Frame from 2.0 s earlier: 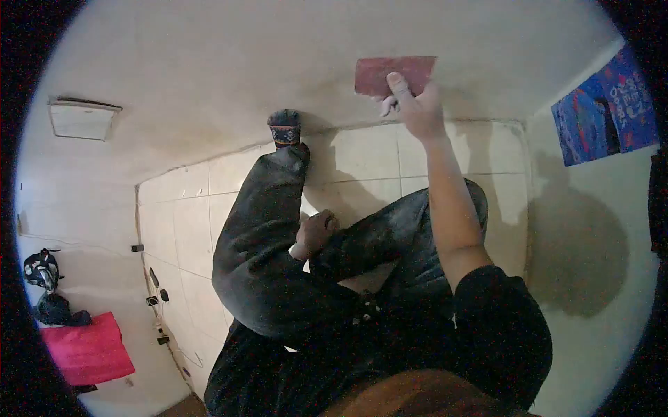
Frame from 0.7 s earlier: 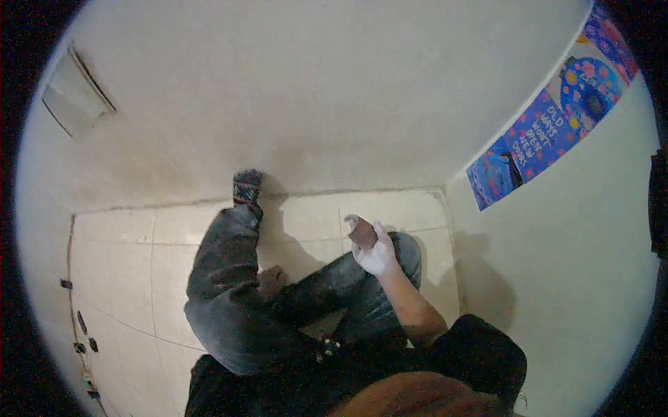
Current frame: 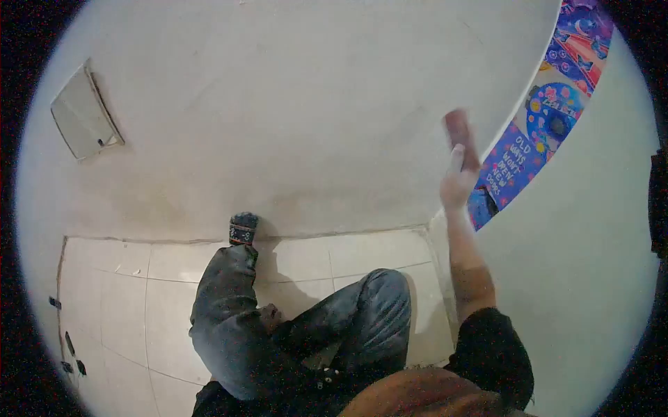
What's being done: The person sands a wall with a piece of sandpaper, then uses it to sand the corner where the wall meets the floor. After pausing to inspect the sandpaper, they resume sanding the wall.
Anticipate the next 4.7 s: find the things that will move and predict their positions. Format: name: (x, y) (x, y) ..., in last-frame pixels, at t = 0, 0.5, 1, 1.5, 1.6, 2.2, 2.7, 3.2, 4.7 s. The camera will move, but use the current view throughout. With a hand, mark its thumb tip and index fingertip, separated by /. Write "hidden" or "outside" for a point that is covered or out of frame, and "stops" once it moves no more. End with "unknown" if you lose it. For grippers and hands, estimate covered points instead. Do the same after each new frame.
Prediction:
reddish-brown sandpaper: (460, 138) (465, 34) (434, 70) (422, 127) (442, 96) (459, 114) (433, 164) (421, 157) (452, 151)
right hand: (453, 146)/(457, 124) (444, 26)/(463, 4) (417, 59)/(447, 40) (402, 127)/(428, 111) (426, 86)/(457, 73) (434, 113)/(461, 104) (419, 152)/(442, 147) (403, 155)/(427, 144) (417, 137)/(441, 131)

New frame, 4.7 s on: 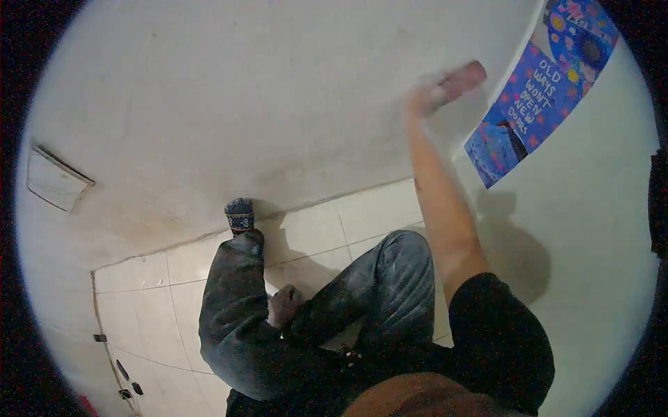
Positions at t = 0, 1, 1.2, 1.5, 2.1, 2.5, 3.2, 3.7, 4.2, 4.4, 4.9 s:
reddish-brown sandpaper: (459, 82) (457, 75) (439, 70) (424, 76) (440, 73) (413, 78) (432, 71) (456, 72) (429, 81) (455, 75) (443, 79)
right hand: (411, 70)/(440, 58) (425, 63)/(448, 51) (425, 67)/(449, 53) (411, 68)/(435, 50) (418, 70)/(445, 53) (406, 70)/(427, 48) (419, 65)/(441, 55) (423, 66)/(453, 51) (419, 74)/(444, 56) (423, 68)/(447, 55) (424, 76)/(447, 57)

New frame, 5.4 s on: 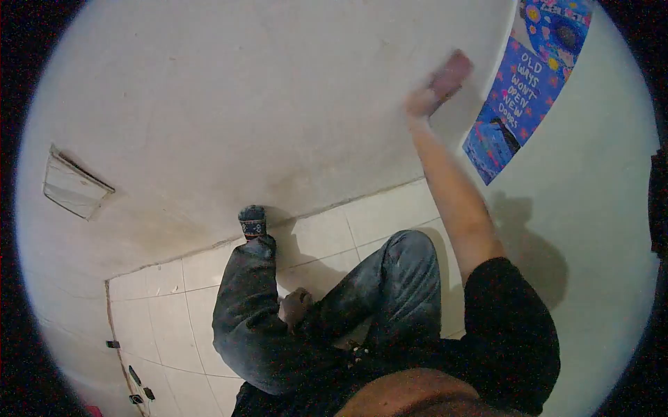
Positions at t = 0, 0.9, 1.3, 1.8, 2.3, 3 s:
reddish-brown sandpaper: (451, 76) (443, 72) (450, 81) (417, 86) (449, 92) (416, 113)
right hand: (426, 74)/(449, 58) (408, 76)/(429, 59) (401, 74)/(423, 57) (407, 86)/(423, 66) (412, 82)/(439, 68) (394, 112)/(414, 102)

